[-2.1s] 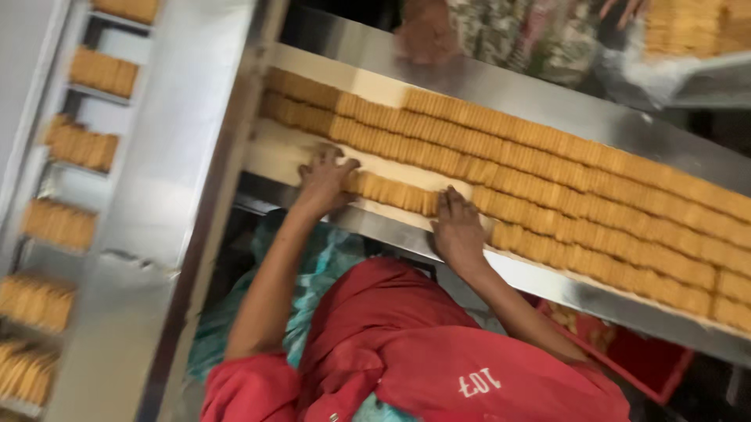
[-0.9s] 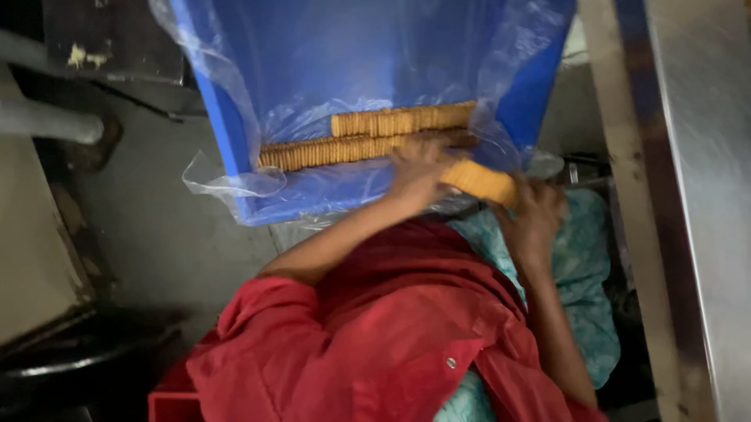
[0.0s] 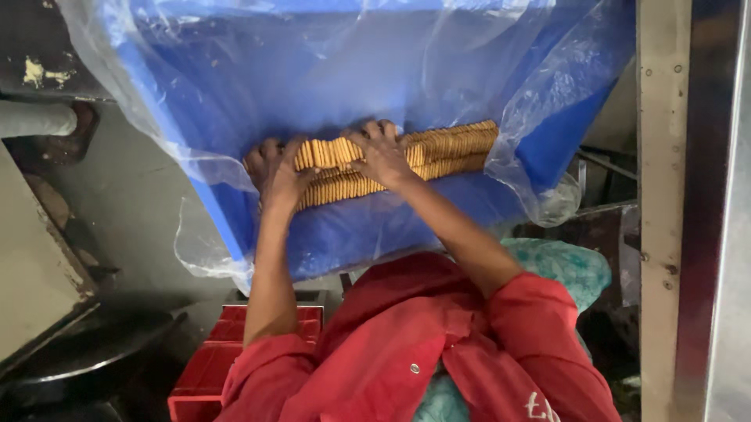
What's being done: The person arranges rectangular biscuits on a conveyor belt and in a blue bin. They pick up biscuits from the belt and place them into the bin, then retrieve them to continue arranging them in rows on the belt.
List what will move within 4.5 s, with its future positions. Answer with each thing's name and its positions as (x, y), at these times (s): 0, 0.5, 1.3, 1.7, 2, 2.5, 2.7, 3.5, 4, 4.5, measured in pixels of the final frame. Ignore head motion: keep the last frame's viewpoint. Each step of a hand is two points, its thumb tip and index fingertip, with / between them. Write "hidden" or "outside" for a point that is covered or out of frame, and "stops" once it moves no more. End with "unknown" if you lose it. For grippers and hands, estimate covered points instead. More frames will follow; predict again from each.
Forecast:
long stack of biscuits: (329, 152) (342, 145) (333, 144) (367, 145) (375, 156) (375, 156) (375, 156) (369, 148) (366, 144) (361, 159)
small bunch of biscuits: hidden hidden hidden (350, 135) (441, 150) (465, 121) (486, 118) (496, 118) stops
few loose biscuits: hidden (339, 131) (339, 131) (339, 131) (339, 131) (339, 131) (339, 131) (352, 120) (380, 107) (422, 162)
left hand: (313, 175)/(302, 142) (317, 156)/(314, 131) (315, 152)/(308, 121) (358, 159)/(349, 123) (445, 164)/(442, 129) (368, 166)/(367, 152) (317, 171)/(313, 150) (336, 155)/(327, 142) (340, 155)/(327, 121) (337, 169)/(325, 142)
right hand: (351, 170)/(343, 134) (360, 160)/(353, 125) (356, 169)/(339, 133) (374, 152)/(373, 108) (455, 154)/(442, 114) (458, 129)/(466, 108) (473, 128)/(487, 105) (353, 159)/(342, 140) (382, 122)/(378, 98) (421, 176)/(416, 154)

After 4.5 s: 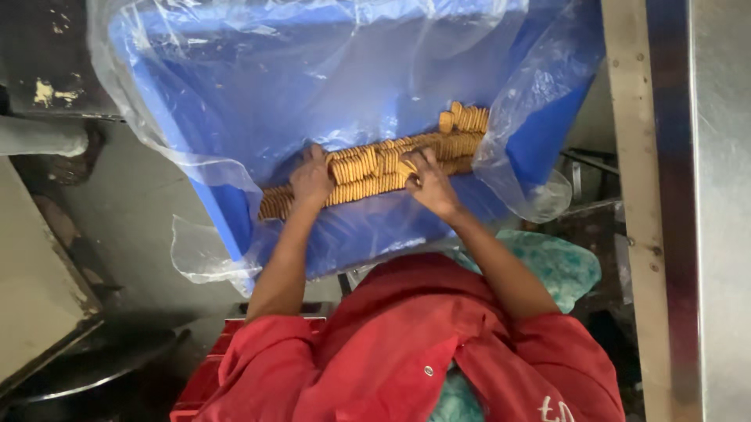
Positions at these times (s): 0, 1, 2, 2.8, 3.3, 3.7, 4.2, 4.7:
long stack of biscuits: (352, 165) (354, 169) (348, 155) (364, 146) stops
few loose biscuits: (410, 165) (444, 190) hidden hidden hidden hidden hidden hidden
left hand: (330, 177)/(317, 151) (336, 165)/(336, 157) (329, 165)/(334, 153) (359, 165)/(366, 148) (560, 270)/(589, 262) outside outside outside
right hand: (411, 180)/(405, 158) (440, 196)/(436, 175) (478, 203)/(472, 178) (454, 219)/(447, 196) (633, 369)/(641, 369) outside outside outside

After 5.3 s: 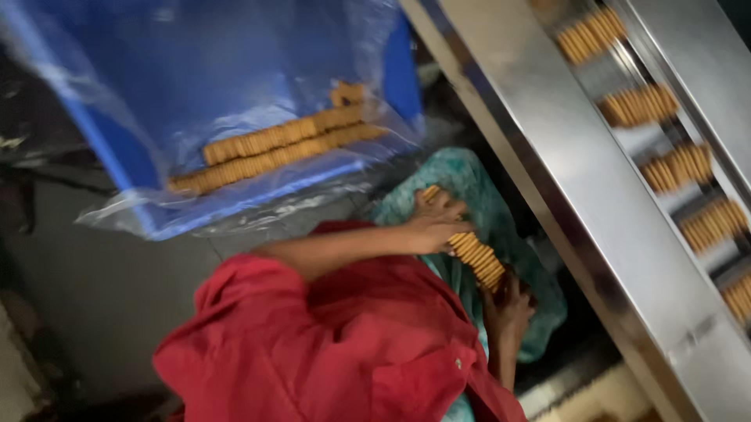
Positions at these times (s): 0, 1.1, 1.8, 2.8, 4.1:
long stack of biscuits: (472, 250) (280, 173) (333, 181) hidden (352, 124)
short stack of biscuits: hidden hidden hidden outside (575, 370)
left hand: (448, 252)/(472, 231) (248, 212)/(242, 192) (304, 195)/(287, 182) outside (539, 330)/(559, 333)
right hand: (481, 284)/(509, 268) (334, 152)/(319, 140) (368, 198)/(358, 172) outside (557, 389)/(601, 388)

